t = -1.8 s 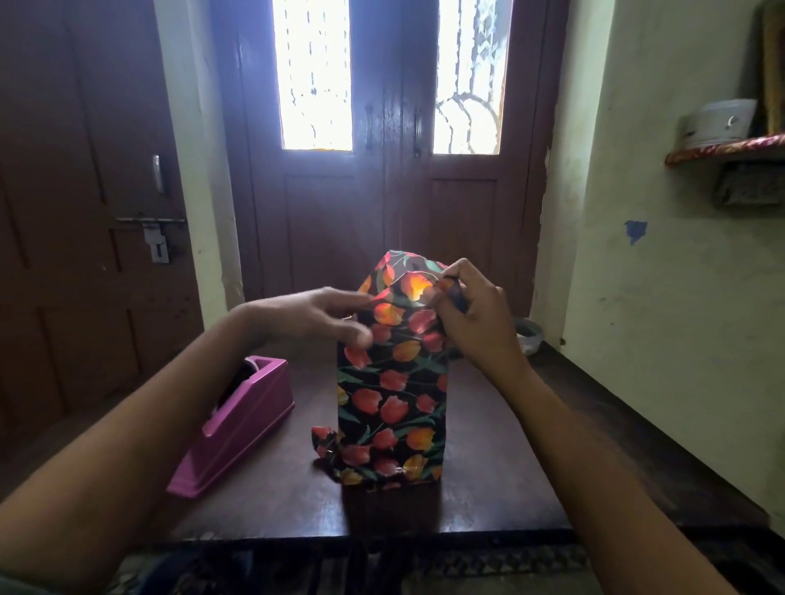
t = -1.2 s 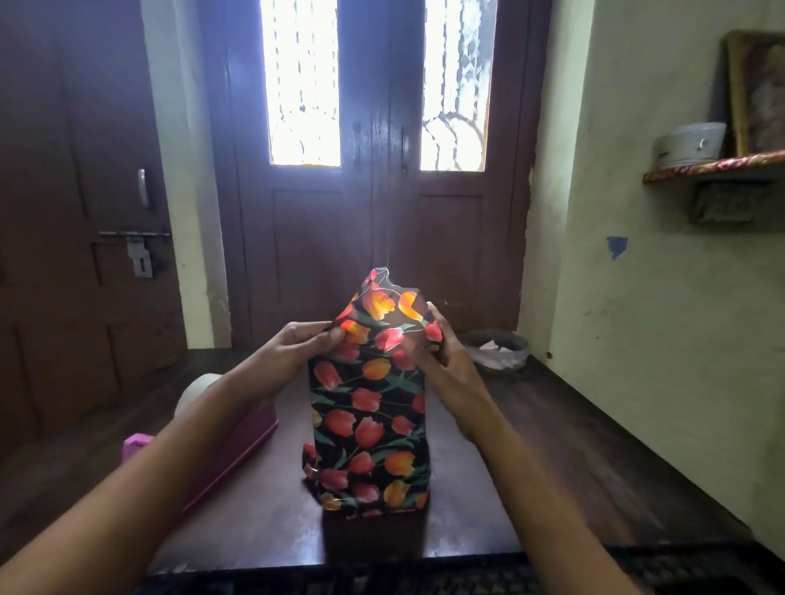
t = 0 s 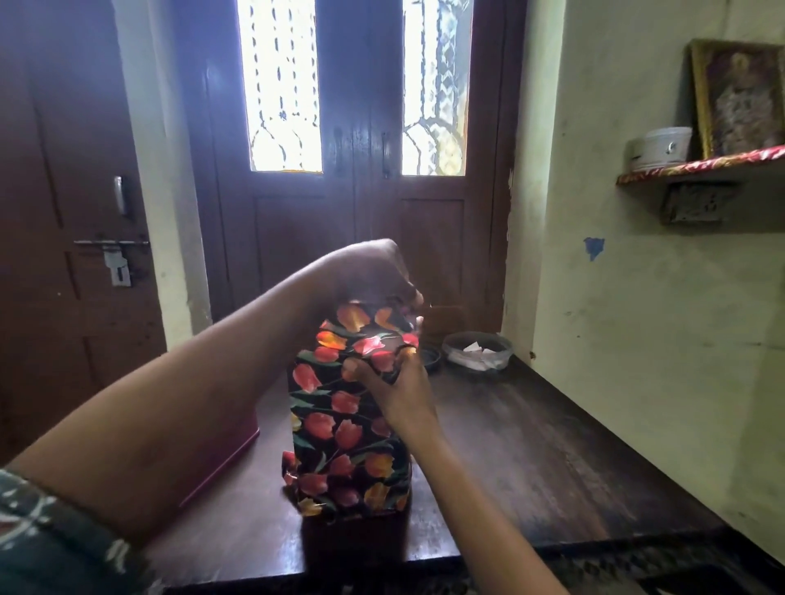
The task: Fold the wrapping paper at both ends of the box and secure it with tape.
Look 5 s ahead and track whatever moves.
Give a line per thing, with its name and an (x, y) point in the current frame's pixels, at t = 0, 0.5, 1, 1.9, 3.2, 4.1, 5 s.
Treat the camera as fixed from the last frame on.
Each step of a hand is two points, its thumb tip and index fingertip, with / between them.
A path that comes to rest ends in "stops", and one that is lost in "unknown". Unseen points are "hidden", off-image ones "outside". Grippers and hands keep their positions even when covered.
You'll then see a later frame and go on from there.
box wrapped in tulip-print paper: (350, 423) (364, 418) (371, 420) stops
left hand: (420, 301)/(405, 308) (384, 275)/(365, 292) (354, 342)/(359, 346) (376, 314)/(388, 304) (376, 355)/(378, 348) (355, 343)/(378, 333) (132, 440)/(117, 463)
right hand: (339, 362)/(369, 342) (390, 340)/(387, 337) (421, 319)/(405, 328) (389, 332)/(392, 363) (390, 344)/(370, 328) (376, 345)/(372, 313) (377, 340)/(359, 337)

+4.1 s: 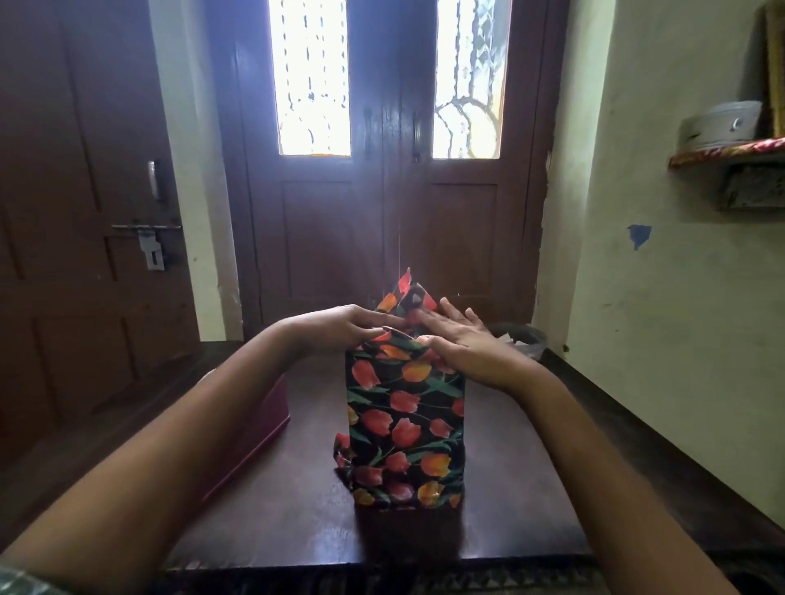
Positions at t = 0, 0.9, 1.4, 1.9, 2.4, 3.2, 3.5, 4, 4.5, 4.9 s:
piece of clear tape: hidden hidden hidden (166, 405) (146, 449) (346, 303) (406, 320) (397, 335) (395, 331) hidden
left hand: (391, 333)/(414, 323) (170, 422)/(156, 444) (173, 434)/(161, 448) (149, 407)/(152, 414) (145, 459)/(147, 465) (338, 307)/(337, 330) (408, 318)/(385, 322) (401, 327)/(360, 328) (398, 319)/(402, 325) (378, 341)/(400, 314)
right hand: (413, 335)/(408, 302) (415, 331)/(395, 326) (401, 351)/(394, 324) (401, 354)/(395, 325) (404, 354)/(395, 324) (399, 359)/(404, 307) (398, 357)/(414, 297) (396, 358)/(412, 301) (397, 356)/(414, 300) (428, 296)/(400, 317)

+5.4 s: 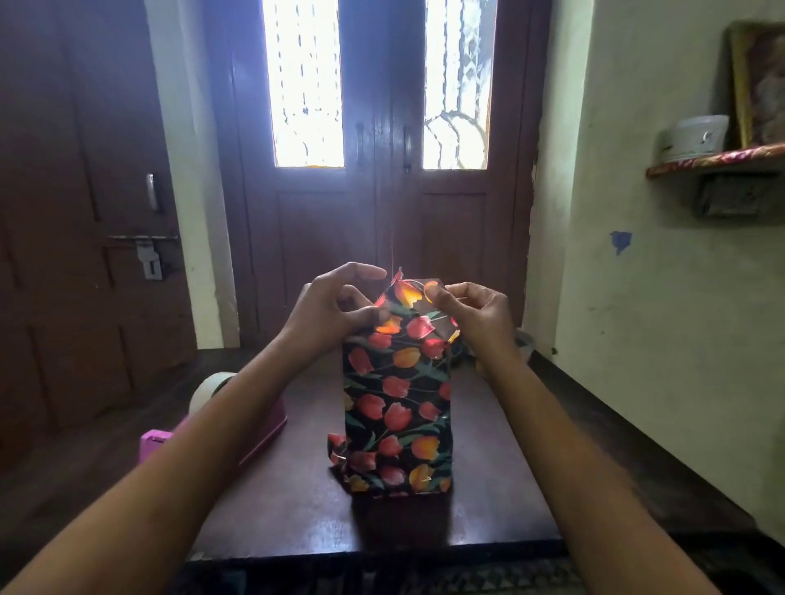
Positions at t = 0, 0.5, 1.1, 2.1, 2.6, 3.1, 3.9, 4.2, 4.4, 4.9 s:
box wrapped in tulip-print paper: (397, 407) (398, 410) (396, 412) (381, 429) (394, 426) (388, 428) (381, 431) stops
left hand: (392, 316)/(389, 279) (393, 320)/(390, 280) (388, 320)/(383, 318) (379, 319)/(368, 334) (391, 339)/(378, 340) (383, 335)/(379, 337) (277, 334)/(301, 340) (169, 408)/(155, 419) (177, 422)/(171, 437) (188, 406)/(180, 422)
right hand: (429, 288)/(436, 297) (404, 329)/(416, 308) (412, 343)/(436, 310) (398, 332)/(399, 314) (408, 346)/(414, 333) (405, 326)/(395, 319) (362, 351)/(382, 355) stops

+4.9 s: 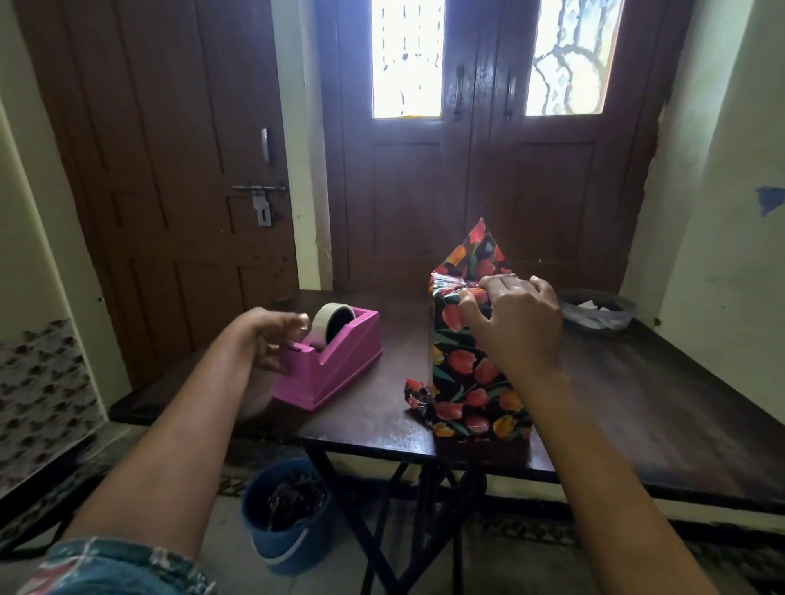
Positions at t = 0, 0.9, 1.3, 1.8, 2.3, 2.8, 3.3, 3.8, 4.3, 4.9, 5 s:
box wrapped in tulip-print paper: (478, 359) (477, 360) (479, 361) (486, 361) (485, 359) (484, 363) (483, 362) (483, 360) (498, 343) (510, 340) (504, 339)
piece of clear tape: (310, 324) (284, 357) (285, 327) (499, 236) (499, 266) (489, 273) (493, 267) stops
left hand: (313, 324)/(307, 336) (290, 362)/(283, 375) (288, 334)/(282, 350) (485, 255)/(473, 271) (486, 281)/(469, 288) (467, 284)/(422, 295) (462, 281)/(445, 276) (472, 277)/(452, 270) (425, 281)/(441, 285) (468, 284)/(469, 264) (467, 283)/(465, 264)
right hand: (469, 292)/(482, 292) (471, 289)/(486, 285) (474, 276)/(484, 289) (477, 287)/(486, 287) (478, 286)/(500, 273) (479, 284)/(501, 272) (484, 267)/(515, 265) (495, 259)/(542, 249) (512, 291)/(550, 252) (484, 329)/(576, 256) (484, 333)/(570, 259)

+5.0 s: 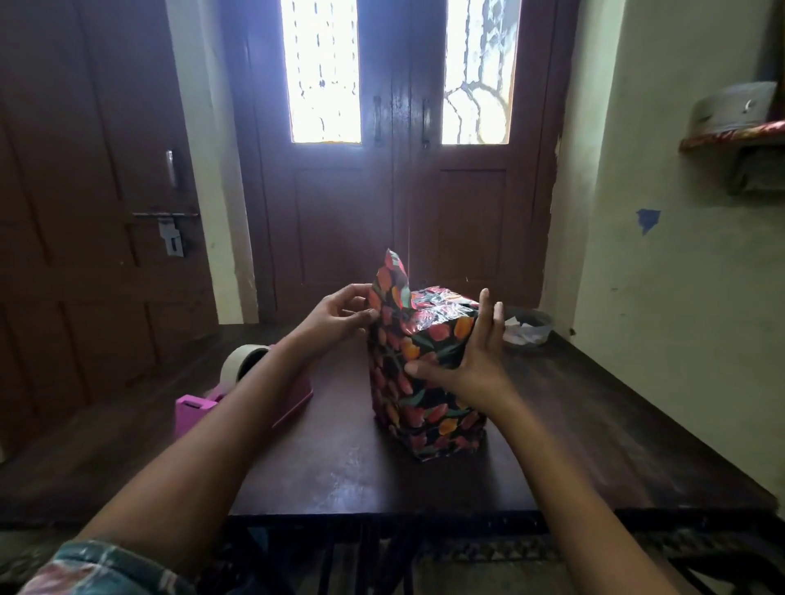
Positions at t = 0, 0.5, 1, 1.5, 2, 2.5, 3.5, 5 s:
box wrapped in tulip-print paper: (427, 373) (390, 384) (384, 388) (382, 389) (380, 390) (394, 390) stops
left hand: (386, 317)/(384, 295) (369, 328)/(364, 323) (378, 310)/(380, 318) (376, 318)/(380, 328) (372, 313)/(377, 322) (372, 309)/(379, 314) (395, 288)/(389, 295) (286, 319)/(297, 326)
right hand: (406, 368)/(485, 286) (395, 316)/(389, 294) (381, 294)/(382, 293) (364, 262)/(369, 276) (359, 249)/(370, 271) (387, 232)/(378, 263) (401, 306)/(435, 285) (371, 315)/(381, 312)

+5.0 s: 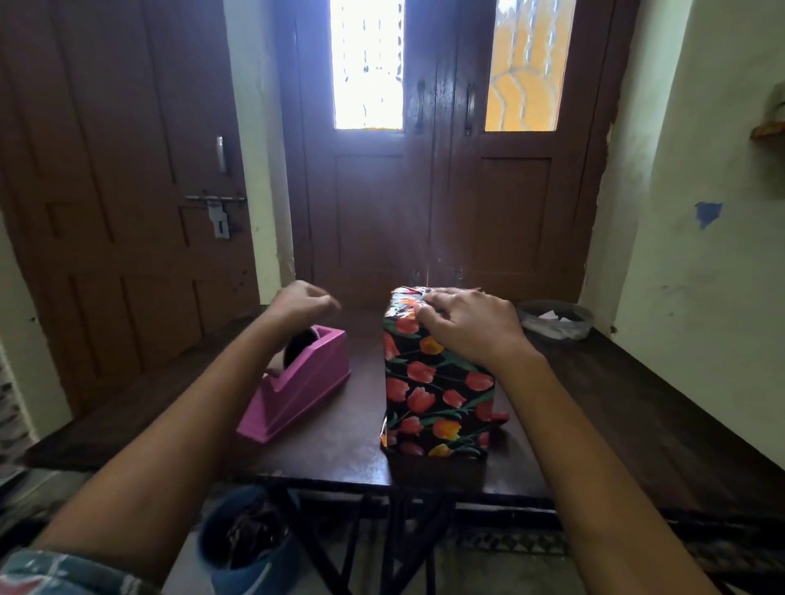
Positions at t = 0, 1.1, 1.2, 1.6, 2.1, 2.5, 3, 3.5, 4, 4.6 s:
piece of clear tape: hidden (249, 351) (246, 356) (238, 381) (271, 313) (433, 280) (444, 291) (439, 299) (431, 295) (431, 295)
left hand: (332, 300)/(341, 308) (235, 347)/(238, 354) (234, 349)/(232, 360) (244, 388)/(237, 398) (270, 318)/(264, 328) (433, 282)/(421, 292) (446, 284)/(431, 292) (439, 295)/(421, 295) (413, 286)/(400, 292) (409, 267)/(401, 289)
right hand: (416, 299)/(423, 297) (419, 303)/(425, 295) (419, 301)/(425, 295) (417, 300)/(424, 292) (426, 283)/(423, 302) (436, 308)/(437, 292) (433, 305)/(444, 285) (435, 303)/(446, 285) (435, 303)/(449, 283) (448, 270)/(472, 263)

